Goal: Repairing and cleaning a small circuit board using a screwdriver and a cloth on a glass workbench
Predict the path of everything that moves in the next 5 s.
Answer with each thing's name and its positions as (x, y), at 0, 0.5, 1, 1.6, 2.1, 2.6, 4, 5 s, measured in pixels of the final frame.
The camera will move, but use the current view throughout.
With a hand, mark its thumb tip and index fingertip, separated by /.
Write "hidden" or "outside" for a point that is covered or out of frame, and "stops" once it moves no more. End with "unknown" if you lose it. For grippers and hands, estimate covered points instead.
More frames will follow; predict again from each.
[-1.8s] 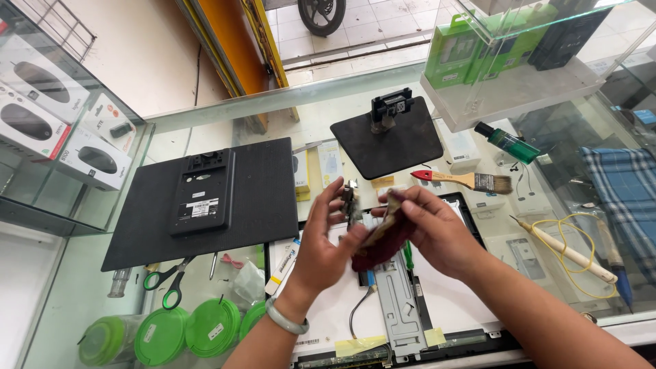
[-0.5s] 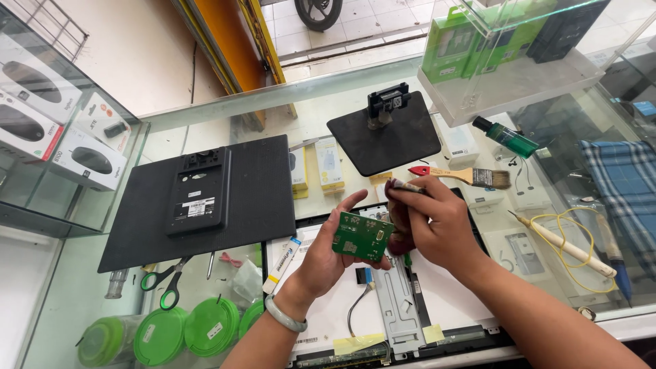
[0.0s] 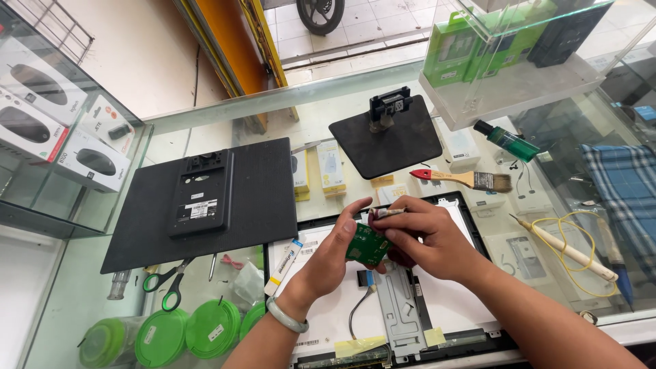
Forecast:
small green circuit board: (367, 246) (373, 246) (352, 224) (358, 230) (350, 227) (349, 225) (354, 216) (367, 224)
maroon cleaning cloth: (395, 238) (401, 248) (398, 221) (390, 223) (379, 225) (400, 232) (397, 234) (389, 241)
left hand: (348, 224)/(372, 202) (365, 227)/(379, 208) (322, 205)/(359, 191) (328, 210)/(370, 203) (321, 207)/(364, 200) (315, 207)/(361, 196) (357, 249)/(334, 181) (386, 263)/(361, 192)
right hand: (389, 229)/(374, 224) (390, 234)/(387, 235) (407, 212)/(394, 201) (392, 220)/(376, 211) (386, 233)/(373, 238) (415, 206)/(396, 201) (401, 212)/(378, 206) (385, 226)/(378, 211)

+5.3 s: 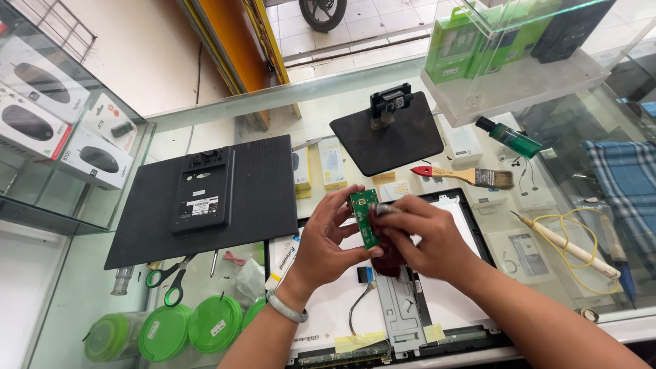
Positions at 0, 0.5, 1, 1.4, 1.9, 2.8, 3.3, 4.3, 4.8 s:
left hand: (383, 255)/(358, 187) (376, 258)/(354, 189) (366, 245)/(344, 186) (368, 247)/(348, 189) (367, 246)/(347, 188) (364, 248)/(347, 188) (367, 248)/(343, 188) (368, 256)/(347, 192) (368, 253)/(345, 191)
right hand: (384, 229)/(380, 226) (387, 224)/(378, 227) (380, 232)/(368, 216) (390, 224)/(378, 225) (387, 227)/(370, 223) (388, 232)/(368, 224) (382, 234)/(363, 222) (385, 240)/(366, 231) (382, 236)/(360, 223)

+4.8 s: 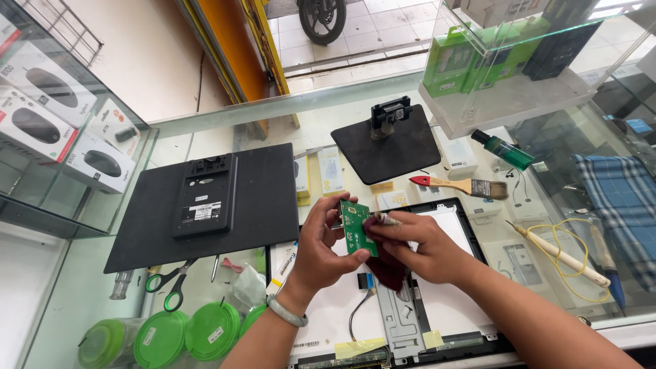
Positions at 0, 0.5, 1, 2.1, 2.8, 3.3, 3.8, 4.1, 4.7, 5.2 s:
small green circuit board: (358, 229) (357, 227) (357, 227) (357, 226) (353, 226) (353, 223) (354, 226) (352, 223) (360, 226) (334, 210)
maroon cleaning cloth: (385, 258) (386, 258) (386, 258) (386, 258) (387, 260) (387, 259) (383, 256) (390, 237) (378, 230) (374, 243)
left hand: (370, 258)/(348, 198) (368, 255)/(347, 196) (367, 254)/(347, 195) (368, 256)/(347, 195) (368, 257)/(344, 194) (367, 252)/(340, 191) (367, 256)/(342, 193) (362, 251)/(338, 191) (374, 257)/(346, 194) (344, 232)/(317, 181)
right hand: (384, 242)/(363, 229) (385, 245)/(363, 232) (385, 244)/(363, 232) (385, 247)/(364, 235) (386, 250)/(366, 242) (388, 248)/(367, 231) (385, 243)/(367, 229) (400, 229)/(391, 202) (384, 239)/(367, 223) (394, 247)/(381, 243)

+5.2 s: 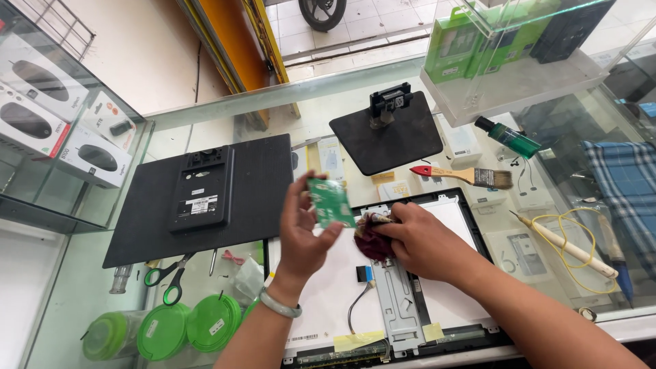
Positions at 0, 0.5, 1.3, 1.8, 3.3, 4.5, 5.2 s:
small green circuit board: (331, 203) (364, 220) (360, 218) (360, 218) (358, 215) stops
maroon cleaning cloth: (373, 236) (383, 221) (384, 242) (385, 243) (383, 241) (385, 235) (380, 243)
left hand: (342, 226)/(313, 174) (375, 254)/(351, 185) (368, 251)/(346, 185) (371, 252)/(346, 186) (372, 248)/(343, 184) (369, 246)/(338, 181) (368, 246)/(335, 181)
right hand: (394, 239)/(381, 235) (383, 225)/(369, 210) (390, 232)/(364, 210) (393, 230)/(367, 207) (394, 232)/(368, 217) (400, 227)/(376, 218) (393, 235)/(368, 221)

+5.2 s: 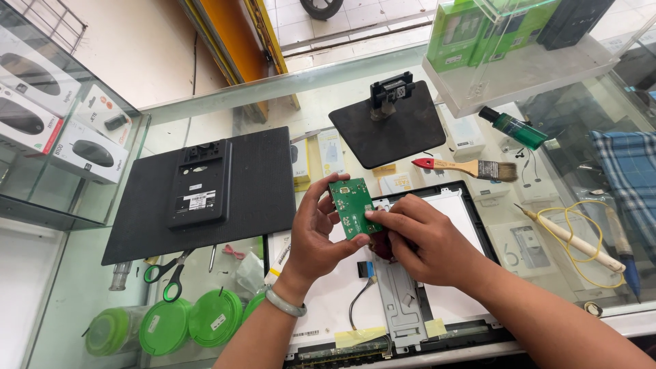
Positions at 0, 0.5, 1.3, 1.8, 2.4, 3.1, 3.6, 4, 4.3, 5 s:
small green circuit board: (355, 208) (356, 209) (367, 217) (365, 215) (364, 215) stops
left hand: (369, 242)/(336, 176) (370, 243)/(337, 177) (379, 254)/(350, 184) (376, 251)/(348, 182) (377, 251)/(347, 182) (375, 247)/(343, 179) stops
right hand: (395, 231)/(370, 217) (395, 233)/(366, 220) (397, 237)/(366, 203) (396, 241)/(366, 207) (395, 241)/(366, 207) (396, 240)/(368, 218) (399, 235)/(375, 204) (398, 233)/(377, 203) (398, 235)/(377, 205) (395, 228)/(371, 190)

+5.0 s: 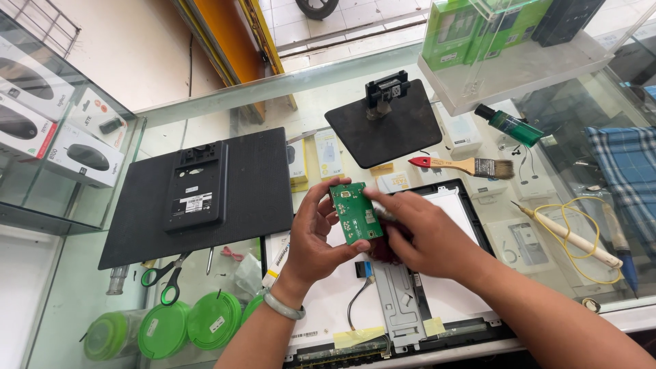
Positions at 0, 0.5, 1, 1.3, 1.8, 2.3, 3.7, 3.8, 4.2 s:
small green circuit board: (356, 212) (365, 218) (358, 217) (362, 223) (364, 225) (355, 215) (357, 219) (355, 218) (348, 205)
maroon cleaning cloth: (384, 240) (373, 216) (373, 228) (373, 227) (377, 226) (375, 246) (398, 239) (391, 246) (383, 262)
left hand: (370, 248)/(337, 179) (379, 253)/(352, 185) (373, 253)/(346, 183) (374, 259)/(351, 187) (377, 260)/(355, 188) (367, 246)/(347, 183) (345, 240)/(345, 180) (352, 245)/(348, 178) (348, 232)/(335, 175)
right hand: (392, 227)/(367, 189) (382, 225)/(366, 207) (387, 231)/(368, 222) (388, 231)/(366, 226) (387, 229)/(365, 222) (386, 245)/(364, 242) (393, 218)/(380, 199) (383, 227)/(365, 211) (378, 243)/(363, 245)

